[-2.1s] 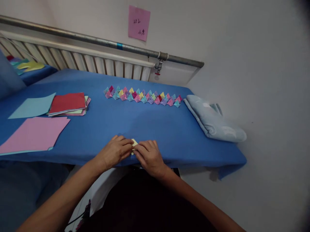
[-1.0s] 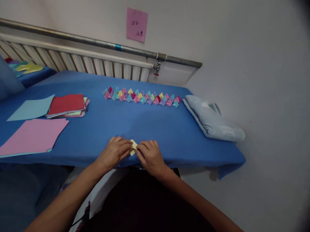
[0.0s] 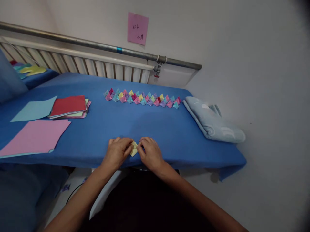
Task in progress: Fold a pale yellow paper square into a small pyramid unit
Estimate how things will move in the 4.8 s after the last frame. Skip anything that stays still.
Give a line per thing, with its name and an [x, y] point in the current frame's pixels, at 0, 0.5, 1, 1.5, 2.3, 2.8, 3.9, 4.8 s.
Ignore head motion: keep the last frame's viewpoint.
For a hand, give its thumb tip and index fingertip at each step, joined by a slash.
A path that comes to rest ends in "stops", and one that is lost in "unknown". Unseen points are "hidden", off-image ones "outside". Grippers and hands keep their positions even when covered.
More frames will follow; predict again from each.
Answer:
pale yellow origami paper: [134, 149] [133, 148] [133, 148] [132, 148] [133, 148] [132, 149] [136, 141] [137, 150]
left hand: [131, 145]/[134, 143] [130, 143]/[132, 139] [129, 143]/[131, 136] [126, 144]/[128, 140] [124, 158]/[132, 149] [120, 140]/[127, 134] [135, 137]/[130, 140] [132, 154]/[137, 150]
right hand: [139, 145]/[138, 148] [140, 144]/[140, 148] [139, 144]/[140, 148] [141, 145]/[142, 148] [141, 145]/[142, 148] [140, 145]/[142, 148] [136, 144]/[134, 143] [142, 152]/[138, 150]

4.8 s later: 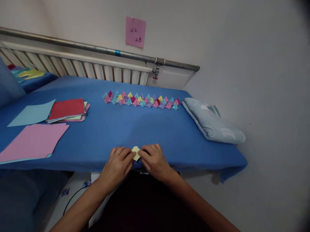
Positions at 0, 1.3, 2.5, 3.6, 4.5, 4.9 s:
left hand: [132, 158]/[137, 154] [131, 158]/[138, 157] [134, 159]/[139, 157] [135, 153]/[136, 154] [131, 151]/[129, 155] [131, 151]/[129, 155]

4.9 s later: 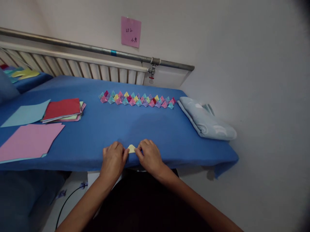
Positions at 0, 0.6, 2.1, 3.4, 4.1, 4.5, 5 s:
left hand: [127, 148]/[125, 152] [126, 150]/[124, 151] [131, 152]/[133, 153] [132, 143]/[133, 143] [132, 148]/[128, 140] [134, 152]/[130, 144] [136, 157]/[133, 165]
right hand: [137, 147]/[139, 151] [137, 148]/[140, 151] [141, 146]/[141, 145] [136, 143]/[134, 140] [138, 148]/[135, 146] [134, 150]/[132, 151] [137, 149]/[138, 153]

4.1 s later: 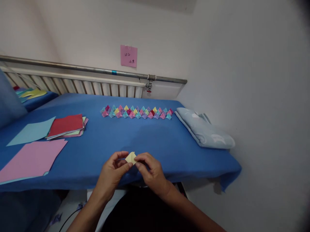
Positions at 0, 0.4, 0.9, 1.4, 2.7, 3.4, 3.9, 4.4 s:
pale yellow origami paper: [131, 159] [132, 164] [136, 165] stops
left hand: [132, 162]/[128, 154] [134, 166]/[130, 158] [137, 171]/[133, 181] [130, 170]/[137, 169] [133, 164]/[131, 166] [136, 171]/[141, 167] [133, 174]/[139, 165] [133, 169]/[137, 169]
right hand: [138, 162]/[135, 160] [134, 164]/[132, 165] [137, 163]/[138, 167] [140, 163]/[138, 161] [141, 163]/[141, 167] [141, 161]/[142, 166] stops

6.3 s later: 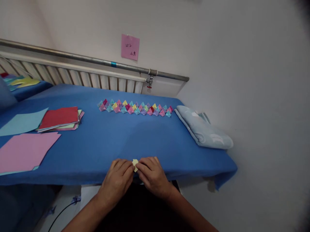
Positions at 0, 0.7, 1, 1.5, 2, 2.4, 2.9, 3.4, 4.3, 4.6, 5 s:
pale yellow origami paper: [135, 165] [135, 163] [135, 163] [135, 163] [135, 163] [135, 163] [136, 164] [138, 141] [135, 136] [136, 136] [136, 131]
left hand: [131, 169]/[136, 168] [131, 163]/[132, 165] [131, 162]/[130, 166] [131, 161]/[129, 165] [131, 162]/[126, 162] [130, 164]/[125, 163] [131, 164]/[129, 163] [136, 140]/[137, 141] [133, 125]/[134, 127] [133, 132]/[139, 132] [134, 127]/[134, 129]
right hand: [139, 170]/[135, 166] [139, 163]/[139, 166] [140, 161]/[140, 166] [137, 163]/[140, 165] [141, 164]/[140, 162] [141, 164]/[141, 162] [141, 163]/[137, 159] [142, 146]/[139, 144] [141, 130]/[136, 130] [142, 121]/[143, 122] [142, 120]/[142, 121]

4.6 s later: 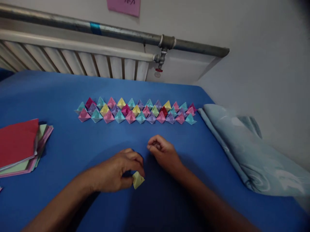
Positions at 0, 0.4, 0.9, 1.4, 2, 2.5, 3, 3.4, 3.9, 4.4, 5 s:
pale yellow origami paper: [138, 180] [139, 164] [135, 158] [136, 154] [135, 153] [131, 154] [133, 161] [134, 161] [136, 157] [132, 170] [135, 165]
left hand: [133, 176]/[144, 178] [134, 161]/[135, 165] [133, 153]/[134, 158] [128, 146]/[129, 150] [132, 154]/[133, 151] [126, 150]/[130, 144] [131, 156]/[138, 148] [132, 153]/[134, 156] [130, 153]/[135, 148] [130, 151]/[138, 150] [132, 162]/[133, 162]
right hand: [149, 145]/[149, 146] [148, 144]/[148, 146] [139, 153]/[136, 156] [147, 154]/[145, 157] [143, 156]/[140, 161] [141, 161]/[139, 167] [138, 158]/[136, 157] [138, 153]/[137, 157] [143, 153]/[140, 153] [143, 164]/[139, 170] [140, 162]/[137, 157]

